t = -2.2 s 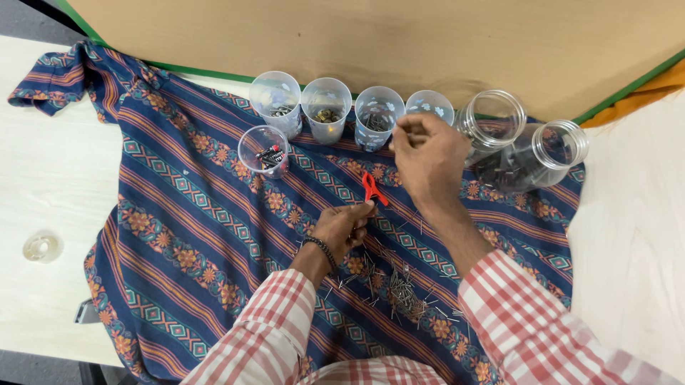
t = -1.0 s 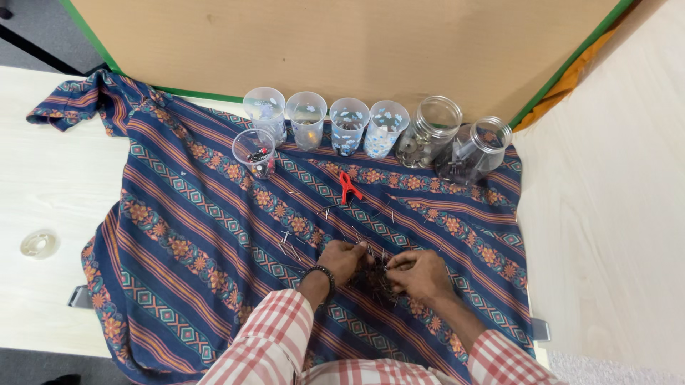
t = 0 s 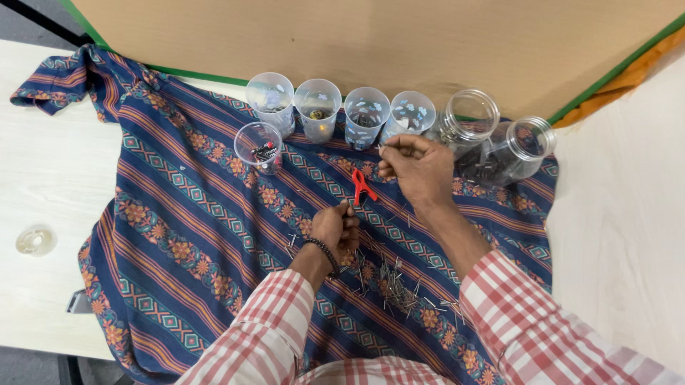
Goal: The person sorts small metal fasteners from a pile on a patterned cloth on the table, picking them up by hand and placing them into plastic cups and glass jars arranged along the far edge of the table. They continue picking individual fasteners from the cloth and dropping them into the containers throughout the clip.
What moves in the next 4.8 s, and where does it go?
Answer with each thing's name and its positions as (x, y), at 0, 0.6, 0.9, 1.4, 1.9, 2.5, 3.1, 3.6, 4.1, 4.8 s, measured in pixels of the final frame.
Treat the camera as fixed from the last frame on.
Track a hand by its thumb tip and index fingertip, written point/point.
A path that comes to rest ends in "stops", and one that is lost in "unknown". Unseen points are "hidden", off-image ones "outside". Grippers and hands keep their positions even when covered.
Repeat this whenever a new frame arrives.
handful of silver screws: hidden (350, 219) (371, 202) (378, 220) (386, 238) hidden hidden (369, 205) (345, 188) (329, 196)
left hand: (343, 202)/(346, 215) (346, 199)/(352, 199) (360, 189)/(366, 188) (386, 199)/(397, 205) (370, 209)/(379, 212) (366, 198)/(369, 205) (355, 180)/(360, 184) (334, 177)/(337, 183) (330, 174)/(344, 174) (320, 185)/(330, 192)
right hand: (384, 150)/(384, 144) (373, 128)/(374, 128) (398, 180)/(392, 191) (447, 195)/(412, 194) (406, 210)/(383, 214) (377, 212)/(359, 217) (367, 192)/(350, 194) (365, 189)/(360, 190) (345, 197)/(338, 186) (323, 166)/(326, 167)

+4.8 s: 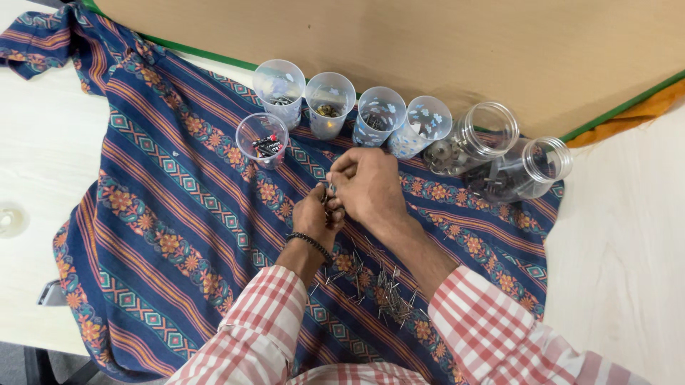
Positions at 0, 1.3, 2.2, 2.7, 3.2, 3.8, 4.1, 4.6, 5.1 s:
handful of silver screws: (329, 199) hidden hidden hidden hidden hidden (332, 190) (323, 182) (319, 189)
silver screw: hidden hidden (319, 177) (319, 169) (323, 149) (329, 122) (290, 90) hidden hidden
left hand: (320, 186)/(330, 195) (350, 180)/(338, 192) (310, 178)/(317, 195) (312, 172)/(320, 188) (320, 150)/(330, 168) (310, 168)/(330, 158) (320, 172)/(335, 168) (332, 170)/(338, 176) (353, 161)/(348, 168)
right hand: (330, 173)/(332, 174) (347, 179)/(336, 178) (331, 108)/(321, 119) (350, 63)/(309, 91) (337, 146)/(322, 142) (340, 111)/(322, 105) (342, 68)/(306, 86) (359, 149)/(351, 149) (351, 164)/(337, 165)

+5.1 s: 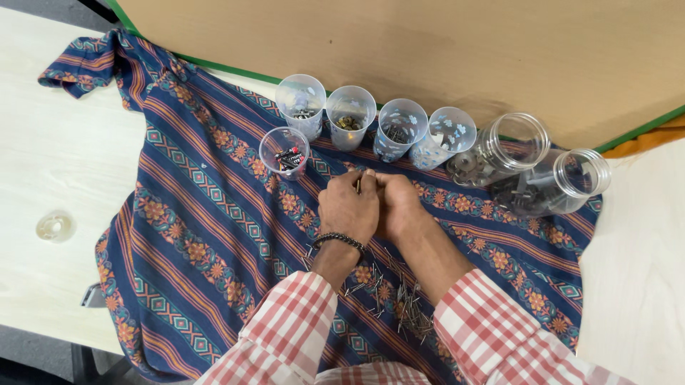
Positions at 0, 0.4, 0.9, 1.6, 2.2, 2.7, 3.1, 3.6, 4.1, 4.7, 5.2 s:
handful of silver screws: (337, 198) (333, 203) (329, 209) hidden hidden hidden hidden (340, 161) (348, 203) (337, 224) (338, 233)
few silver screws: hidden hidden (371, 165) (324, 102) hidden hidden hidden hidden hidden hidden hidden
left hand: (369, 171)/(365, 177) (364, 183)/(362, 184) (323, 187)/(332, 188) (339, 191)/(342, 190) (350, 201)/(353, 201) (356, 198)/(365, 210) (334, 167)/(341, 177) (331, 139)/(343, 137) (341, 185)/(347, 176) (343, 228)/(348, 215) (347, 233)/(350, 231)
right hand: (369, 173)/(355, 174) (367, 176)/(352, 176) (370, 149)/(363, 147) (365, 80)/(322, 94) (398, 79)/(334, 87) (383, 93)/(333, 97) (366, 93)/(336, 93) (356, 104)/(335, 110) (373, 191)/(367, 188) (389, 233)/(377, 228) (396, 241)/(389, 229)

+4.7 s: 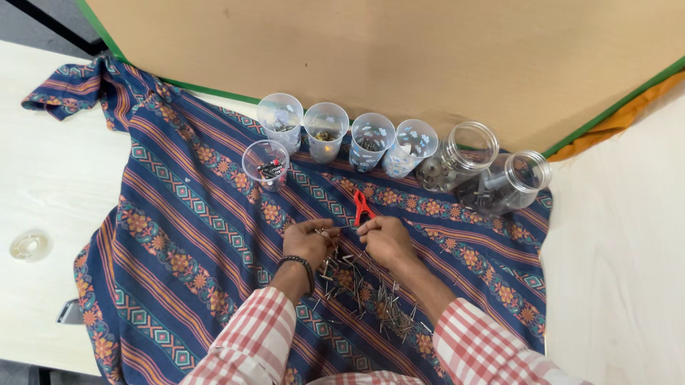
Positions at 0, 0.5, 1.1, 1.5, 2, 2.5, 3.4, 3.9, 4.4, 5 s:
handful of silver screws: (322, 232) (323, 236) (335, 245) (308, 213) (292, 150) (285, 135) (274, 107) hidden hidden hidden
left hand: (328, 236)/(332, 224) (331, 235)/(335, 234) (328, 235)/(343, 234) (318, 209)/(322, 204) (293, 136)/(288, 133) (290, 132)/(282, 136) (266, 97)/(268, 86) (329, 254)/(326, 247) (326, 263)/(327, 261) (360, 291)/(365, 277)
right hand: (370, 237)/(360, 233) (377, 242)/(370, 232) (347, 234)/(345, 218) (339, 209)/(338, 201) (321, 170)/(319, 164) (319, 166)/(317, 160) (330, 178)/(328, 173) (347, 244)/(344, 236) (359, 260)/(362, 259) (382, 292)/(379, 283)

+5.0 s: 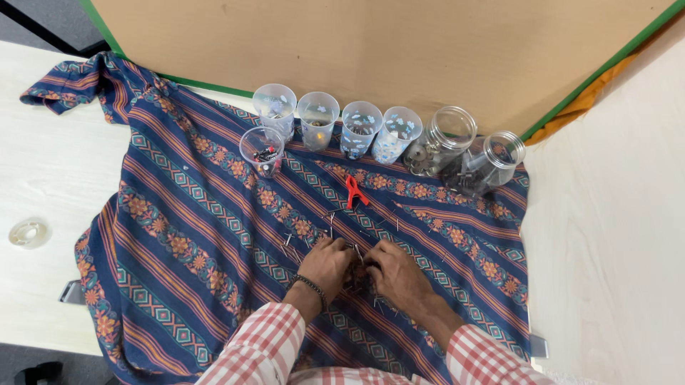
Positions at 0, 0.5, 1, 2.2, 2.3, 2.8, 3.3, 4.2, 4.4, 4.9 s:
pinch of thin nails: hidden hidden hidden (375, 180) (373, 162) (370, 115) hidden hidden hidden hidden
left hand: (348, 272)/(353, 259) (357, 271)/(369, 258) (361, 277)/(366, 269) (369, 186)/(366, 180) (368, 169)/(365, 165) (352, 149)/(357, 133) (367, 176)/(372, 164) (388, 291)/(379, 281) (385, 294)/(376, 283) (385, 291)/(384, 282)
right hand: (369, 270)/(366, 262) (399, 281)/(384, 264) (397, 291)/(390, 282) (376, 183)/(371, 192) (373, 167)/(368, 174) (368, 117)/(366, 122) (380, 184)/(380, 181) (406, 301)/(394, 269) (401, 304)/(396, 271) (408, 298)/(399, 285)

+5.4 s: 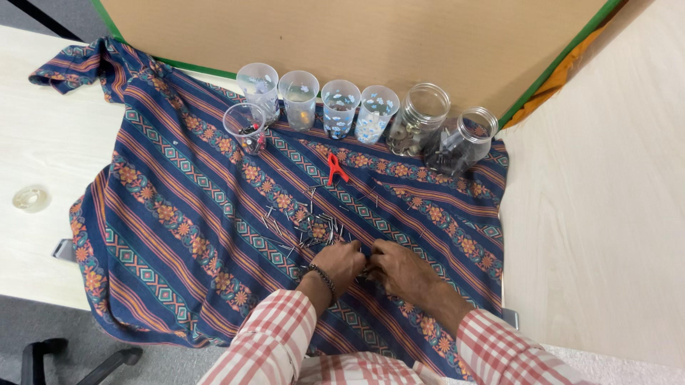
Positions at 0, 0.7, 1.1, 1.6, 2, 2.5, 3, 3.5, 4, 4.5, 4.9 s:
pinch of thin nails: hidden hidden (369, 242) (351, 211) (335, 149) (334, 100) (336, 99) hidden hidden hidden hidden
left hand: (350, 268)/(352, 266) (355, 266)/(354, 258) (357, 246)/(353, 240) (344, 218)/(344, 220) (330, 153)/(331, 152) (328, 98)/(325, 98) (327, 105)/(325, 95) (323, 116)/(320, 100) (350, 209)/(350, 201) (329, 254)/(333, 245) (316, 252)/(316, 232)
right hand: (376, 275)/(370, 268) (378, 267)/(375, 263) (372, 250)/(375, 249) (353, 215)/(348, 215) (338, 153)/(331, 153) (340, 102)/(335, 103) (343, 106)/(345, 94) (343, 93)/(339, 85) (357, 204)/(354, 197) (352, 266)/(343, 248) (351, 271)/(347, 254)

